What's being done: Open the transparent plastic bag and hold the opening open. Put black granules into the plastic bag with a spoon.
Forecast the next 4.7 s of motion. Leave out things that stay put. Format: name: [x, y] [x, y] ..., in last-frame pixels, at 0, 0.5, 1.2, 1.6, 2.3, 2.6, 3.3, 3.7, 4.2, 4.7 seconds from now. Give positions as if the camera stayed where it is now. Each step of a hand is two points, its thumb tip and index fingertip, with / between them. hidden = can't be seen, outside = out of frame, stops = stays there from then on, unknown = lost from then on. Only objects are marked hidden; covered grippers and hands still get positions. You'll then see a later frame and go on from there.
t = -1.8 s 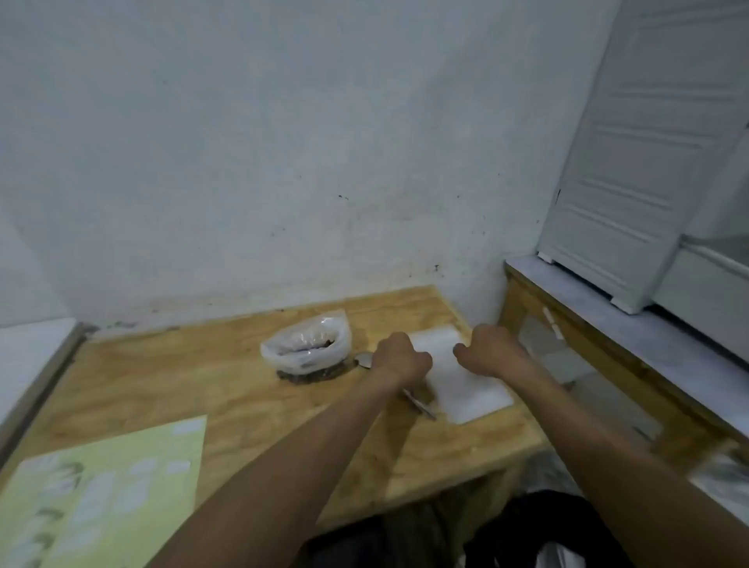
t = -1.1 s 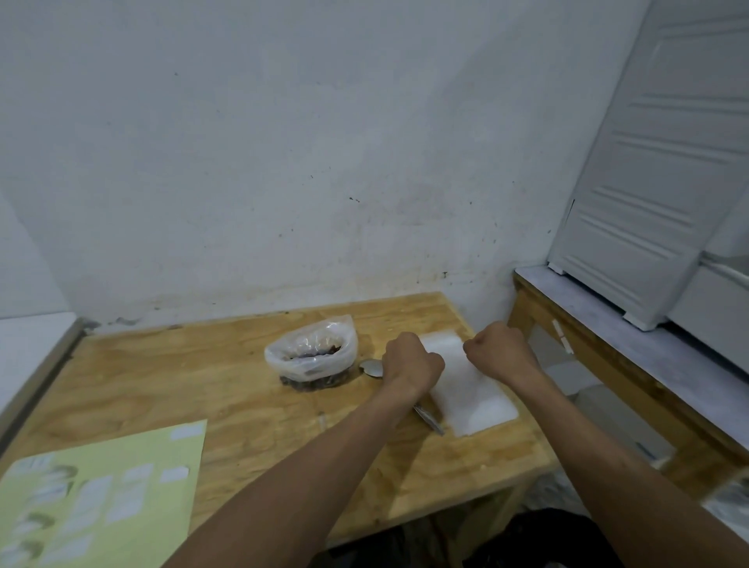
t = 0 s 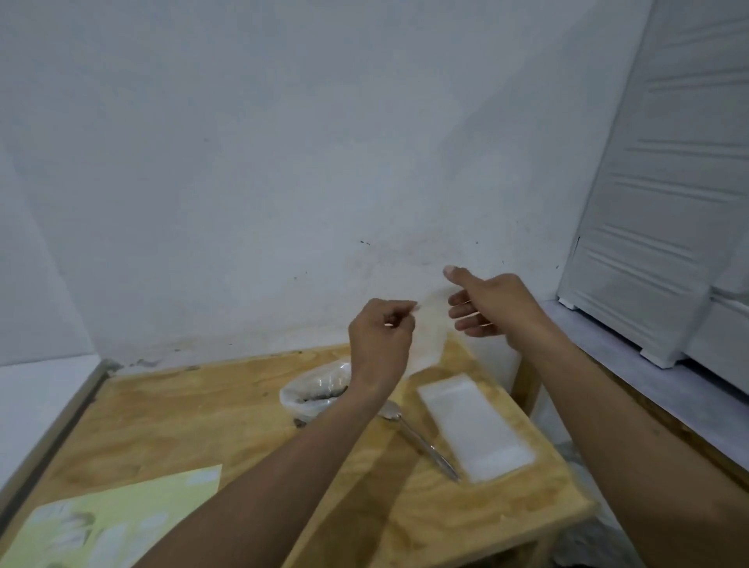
transparent zip plastic bag: [428, 333] [337, 308] [274, 334] [278, 319] [269, 338] [290, 351] [286, 366] [297, 372] [268, 386] [263, 427]
metal spoon: [419, 439] [419, 439] [419, 439] [419, 439] [419, 439] [419, 439] [419, 439] [422, 434] [400, 348] [372, 390]
left hand: [408, 318]/[418, 305] [348, 302]/[336, 292] [236, 321]/[250, 321] [256, 319]/[254, 301] [279, 375]/[257, 306] [302, 384]/[286, 307] [309, 383]/[282, 339] [316, 382]/[286, 339] [295, 391]/[263, 349] [317, 375]/[293, 364]
right hand: [447, 272]/[451, 305] [323, 271]/[337, 299] [279, 316]/[282, 325] [293, 310]/[285, 306] [280, 325]/[285, 321] [289, 349]/[274, 346] [341, 341]/[339, 343] [398, 435]/[417, 426] [406, 346]/[414, 361] [381, 389]/[398, 393]

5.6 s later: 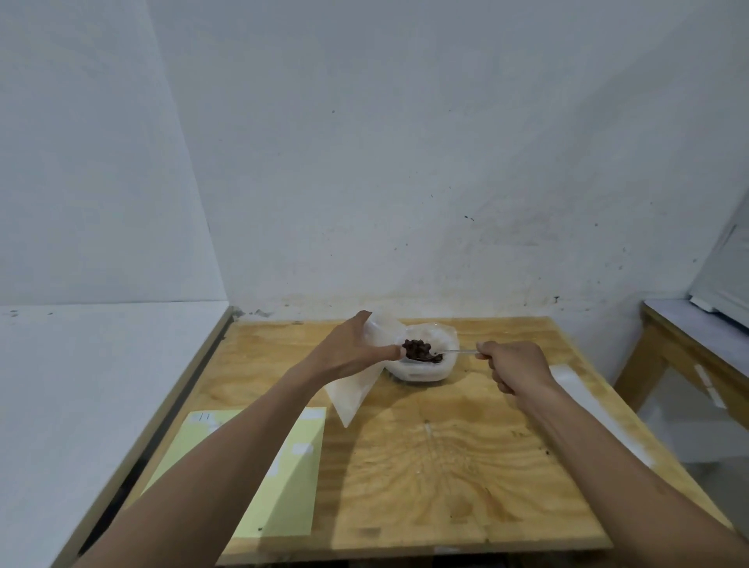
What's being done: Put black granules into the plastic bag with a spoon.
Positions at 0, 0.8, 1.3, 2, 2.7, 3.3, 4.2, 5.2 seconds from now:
transparent zip plastic bag: [358, 377] [348, 381] [341, 390] [348, 384] [338, 385] [329, 387] [336, 377] [323, 380]
metal spoon: [454, 351] [439, 326] [454, 332] [455, 357] [432, 320] [453, 335] [448, 327] [446, 337]
left hand: [404, 347]/[373, 315] [391, 363]/[371, 327] [389, 363]/[367, 331] [396, 350]/[375, 329] [386, 352]/[365, 336] [379, 348]/[356, 339] [381, 344]/[360, 320] [370, 337]/[344, 311]
right hand: [482, 345]/[477, 361] [462, 308]/[461, 329] [474, 312]/[478, 332] [488, 354]/[482, 364] [462, 301]/[458, 322] [478, 309]/[485, 330] [484, 320]/[477, 338] [467, 319]/[471, 338]

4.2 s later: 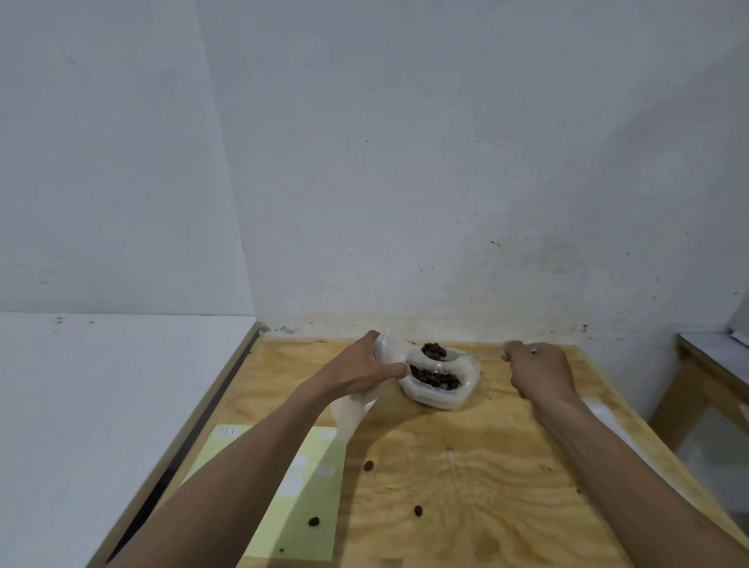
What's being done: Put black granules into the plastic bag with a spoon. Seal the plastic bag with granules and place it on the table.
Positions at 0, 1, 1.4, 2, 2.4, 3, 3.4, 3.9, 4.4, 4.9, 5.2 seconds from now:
transparent zip plastic bag: [360, 398] [348, 401] [369, 392] [392, 388] [382, 393] [325, 384] [308, 364] [305, 377] stops
metal spoon: [474, 353] [472, 362] [453, 394] [456, 401] stops
left hand: [406, 367]/[384, 341] [395, 359]/[369, 331] [410, 346]/[380, 327] [425, 363]/[399, 321] [380, 328]/[380, 337] [321, 322]/[326, 327] [290, 326]/[286, 332] [298, 371]/[285, 375] [310, 346]/[296, 340] [564, 404]/[532, 404] [577, 449]/[555, 437]
right hand: [511, 347]/[503, 365] [494, 346]/[497, 365] [473, 422]/[467, 402] [431, 349]/[426, 336] [397, 336]/[401, 336] [357, 336]/[358, 345] [334, 371]/[332, 379] [327, 375]/[334, 380] [346, 348]/[355, 348] [605, 410]/[650, 436] [629, 466]/[650, 481]

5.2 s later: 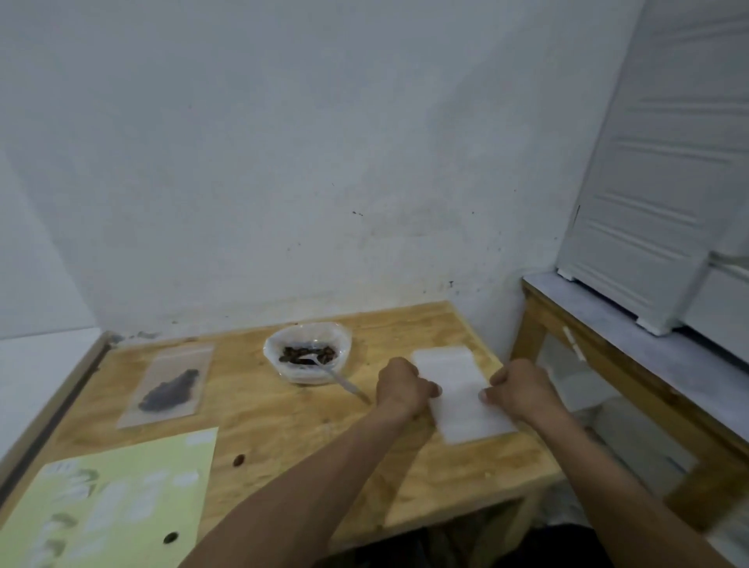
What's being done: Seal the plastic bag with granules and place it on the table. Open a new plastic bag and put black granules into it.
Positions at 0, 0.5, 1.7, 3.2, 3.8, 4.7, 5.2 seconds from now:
transparent zip plastic bag: [461, 392] [450, 372] [284, 278] [250, 312] [259, 323] [257, 339] [243, 389]
metal spoon: [335, 375] [335, 375] [335, 375] [335, 375] [335, 375] [335, 375] [340, 334]
left hand: [439, 391]/[419, 385] [423, 343]/[407, 349] [280, 304]/[268, 290] [254, 351]/[243, 264] [263, 359]/[246, 268] [281, 347]/[254, 305] [294, 354]/[264, 350]
right hand: [479, 396]/[494, 404] [480, 371]/[487, 376] [283, 267]/[284, 285] [271, 299]/[248, 304] [241, 314]/[264, 293] [365, 372]/[321, 360] [351, 321]/[354, 330]

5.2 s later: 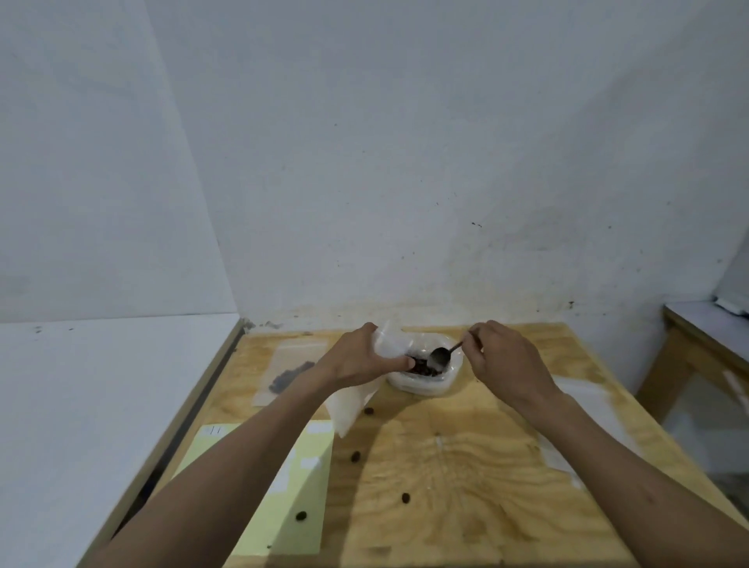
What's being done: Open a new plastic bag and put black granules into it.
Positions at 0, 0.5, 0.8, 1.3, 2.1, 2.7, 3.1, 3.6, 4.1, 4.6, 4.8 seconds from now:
transparent zip plastic bag: [360, 389] [367, 383] [359, 379] [357, 383] [332, 389] [355, 380] [337, 381] [323, 382] [343, 378] [363, 363] [352, 365]
metal spoon: [454, 348] [459, 359] [462, 341] [450, 317] [438, 326] [447, 353] [446, 317] [411, 315] [451, 330] [448, 349] [453, 344]
left hand: [411, 362]/[379, 353] [419, 347]/[382, 341] [409, 342]/[375, 314] [404, 355]/[377, 320] [378, 360]/[354, 325] [406, 350]/[386, 341] [387, 347]/[364, 321] [372, 346]/[351, 333] [392, 345]/[367, 327] [417, 336]/[389, 330] [399, 334]/[372, 325]
right hand: [469, 336]/[471, 345] [487, 352]/[472, 367] [496, 336]/[481, 350] [480, 310]/[467, 323] [467, 311]/[462, 335] [477, 346]/[460, 363] [478, 312]/[461, 325] [438, 306]/[423, 322] [476, 311]/[477, 341] [476, 341]/[466, 365] [487, 333]/[474, 356]

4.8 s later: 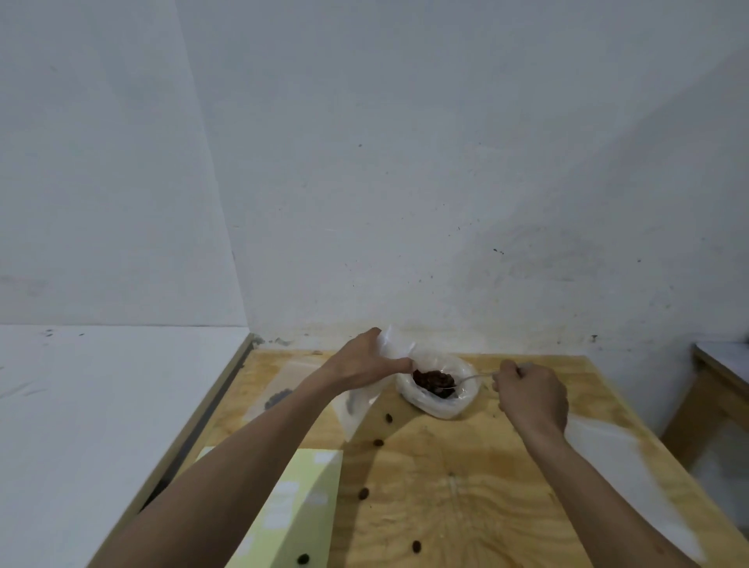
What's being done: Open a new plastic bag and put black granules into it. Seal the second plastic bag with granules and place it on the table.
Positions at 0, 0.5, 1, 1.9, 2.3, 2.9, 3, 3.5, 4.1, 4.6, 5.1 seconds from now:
transparent zip plastic bag: [365, 394] [340, 402] [325, 403] [366, 389] [370, 391] [348, 414] [341, 410] [335, 380] [288, 391] [289, 393] [309, 395]
metal spoon: [473, 377] [439, 334] [453, 343] [460, 418] [460, 418] [460, 418] [460, 418] [460, 418] [460, 418] [460, 418] hidden
left hand: [416, 363]/[388, 351] [394, 372]/[367, 347] [377, 360]/[351, 340] [354, 298]/[384, 324] [365, 322]/[372, 331] [350, 350]/[354, 357] [337, 346]/[341, 352] [316, 322]/[318, 322] [263, 372]/[260, 363] [261, 400]/[257, 399] [305, 358]/[303, 348]
right hand: [509, 368]/[494, 391] [471, 324]/[454, 347] [482, 337]/[466, 351] [400, 358]/[398, 359] [398, 338]/[406, 329] [363, 353]/[363, 362] [363, 356]/[364, 363] [362, 354]/[364, 353] [302, 391]/[317, 385] [308, 391]/[318, 399] [358, 356]/[370, 357]

